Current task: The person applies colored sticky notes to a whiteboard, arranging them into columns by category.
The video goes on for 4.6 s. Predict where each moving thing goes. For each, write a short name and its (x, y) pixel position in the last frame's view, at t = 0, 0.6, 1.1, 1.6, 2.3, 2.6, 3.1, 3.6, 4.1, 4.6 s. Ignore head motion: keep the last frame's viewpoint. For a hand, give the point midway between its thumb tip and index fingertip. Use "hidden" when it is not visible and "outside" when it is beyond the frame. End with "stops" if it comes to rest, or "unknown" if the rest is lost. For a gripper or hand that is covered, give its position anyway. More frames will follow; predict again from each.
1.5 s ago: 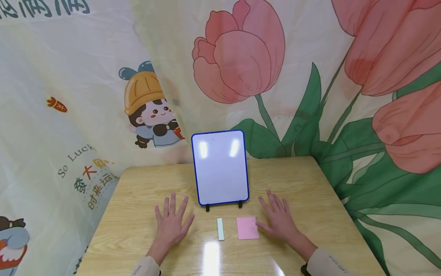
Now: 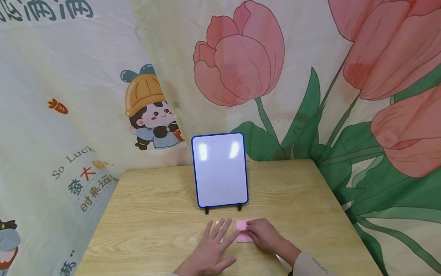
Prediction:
pink square sticky note: (243, 228) (244, 225) (246, 223) (246, 217) (248, 213) (251, 198) (243, 192) (228, 171) (208, 147) (204, 151)
left hand: (236, 246) (255, 263) stops
right hand: (245, 233) (246, 228) (248, 222) (248, 214) (251, 209) (256, 199) (247, 192) (233, 172) (215, 149) (209, 153)

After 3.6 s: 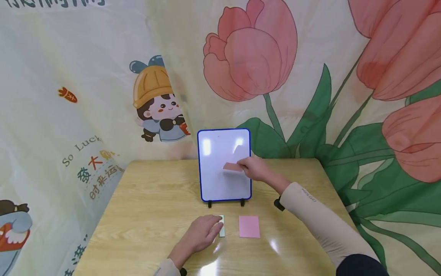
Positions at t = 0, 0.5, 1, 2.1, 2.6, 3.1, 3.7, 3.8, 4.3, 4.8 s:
pink square sticky note: (234, 167) (214, 143) (210, 146) (211, 153) (212, 153) (212, 153) (209, 154) (208, 155) (210, 155) (213, 155)
left hand: (221, 224) (207, 221) (203, 220) (203, 163) (205, 159) (207, 159) (208, 165) stops
right hand: (238, 168) (221, 145) (215, 148) (215, 159) (215, 159) (213, 160) (206, 158) (205, 158) (212, 157) (217, 157)

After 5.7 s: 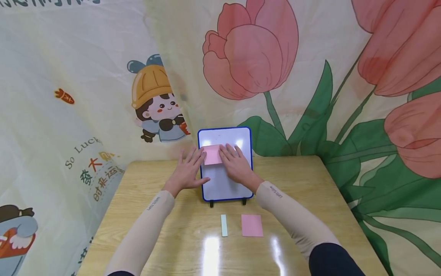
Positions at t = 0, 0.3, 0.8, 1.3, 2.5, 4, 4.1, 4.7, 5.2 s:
left hand: (206, 166) (206, 166) (204, 190) (197, 208) (217, 228) (256, 264) (256, 265) (259, 262) (261, 264)
right hand: (221, 157) (222, 155) (243, 174) (256, 192) (248, 227) (251, 229) (251, 228) (251, 223) (252, 221)

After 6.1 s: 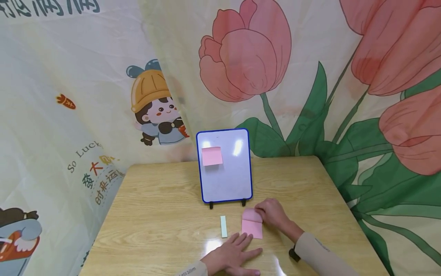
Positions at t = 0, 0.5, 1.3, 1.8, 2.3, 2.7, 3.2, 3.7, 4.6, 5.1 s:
pink square sticky note: (252, 215) (252, 212) (255, 205) (257, 199) (256, 202) (257, 200) (252, 187) (238, 178) (213, 171) (211, 176)
right hand: (254, 211) (254, 208) (259, 201) (261, 199) (260, 201) (260, 199) (255, 188) (240, 179) (216, 174) (214, 180)

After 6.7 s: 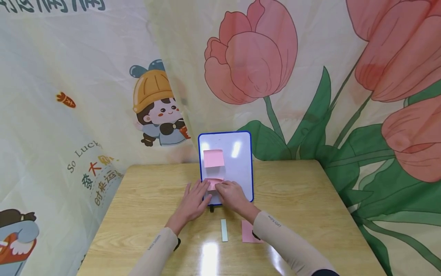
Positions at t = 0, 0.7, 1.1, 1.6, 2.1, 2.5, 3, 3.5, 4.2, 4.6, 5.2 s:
left hand: (208, 190) (209, 190) (208, 191) (209, 192) (211, 193) (210, 193) (208, 198) (201, 204) (199, 213) (205, 218) (210, 222)
right hand: (214, 190) (211, 187) (219, 186) (224, 188) (221, 190) (226, 189) (233, 191) (259, 195) (267, 206) (251, 217) (222, 233)

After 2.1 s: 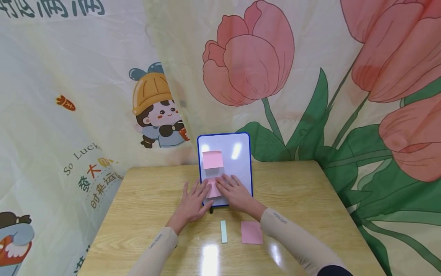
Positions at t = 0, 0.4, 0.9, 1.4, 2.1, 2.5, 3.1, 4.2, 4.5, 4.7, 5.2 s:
left hand: (210, 194) (209, 195) (207, 199) (200, 206) (198, 214) (204, 220) (209, 223) (212, 241) (218, 250) (222, 254) (225, 253)
right hand: (220, 191) (225, 190) (232, 192) (258, 196) (266, 207) (250, 218) (221, 235) (220, 235) (220, 231) (219, 229) (218, 227)

